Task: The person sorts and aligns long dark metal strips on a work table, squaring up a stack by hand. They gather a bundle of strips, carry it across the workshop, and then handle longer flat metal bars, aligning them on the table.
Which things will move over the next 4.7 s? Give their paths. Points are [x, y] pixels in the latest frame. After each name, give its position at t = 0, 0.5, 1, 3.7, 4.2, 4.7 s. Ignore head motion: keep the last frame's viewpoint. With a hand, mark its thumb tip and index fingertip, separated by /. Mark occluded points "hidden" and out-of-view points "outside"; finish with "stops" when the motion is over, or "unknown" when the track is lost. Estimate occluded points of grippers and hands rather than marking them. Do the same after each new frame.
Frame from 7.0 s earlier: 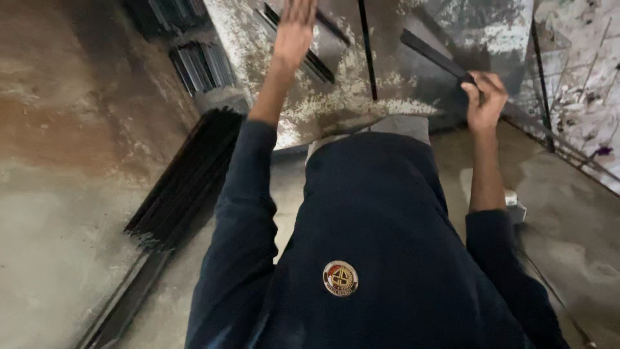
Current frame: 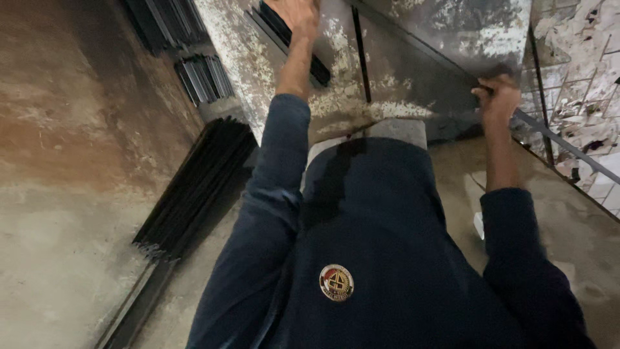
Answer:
long dark metal strip: [494, 94] [488, 110] [468, 140] [472, 117] [474, 121] [490, 154]
right hand: [467, 85]/[478, 69] [476, 101]/[480, 89] [452, 131]/[457, 118] [445, 107]/[454, 91] [446, 104]/[455, 92] [479, 144]/[483, 131]

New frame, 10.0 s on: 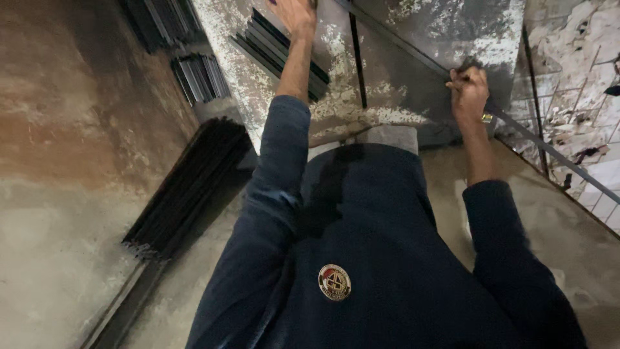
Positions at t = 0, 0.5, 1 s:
long dark metal strip: [469, 89] [496, 91] [478, 142]
right hand: [445, 66]/[444, 69] [483, 78]/[492, 62] [466, 138]/[471, 124]

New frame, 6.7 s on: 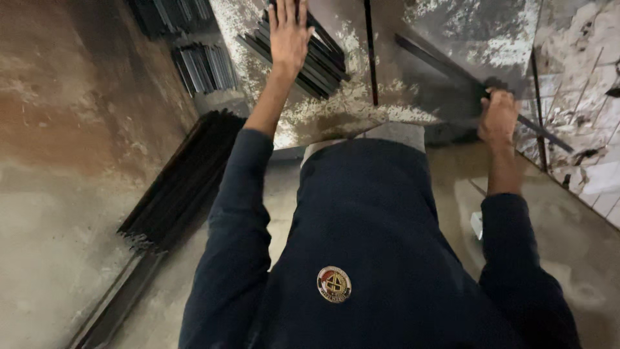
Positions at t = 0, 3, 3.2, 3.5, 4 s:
long dark metal strip: [486, 94] [488, 65] [490, 90] [430, 115] [378, 76]
right hand: [475, 85]/[484, 78] [489, 59]/[501, 51] [488, 95]/[500, 89] [440, 125]/[445, 117] [411, 104]/[413, 87]

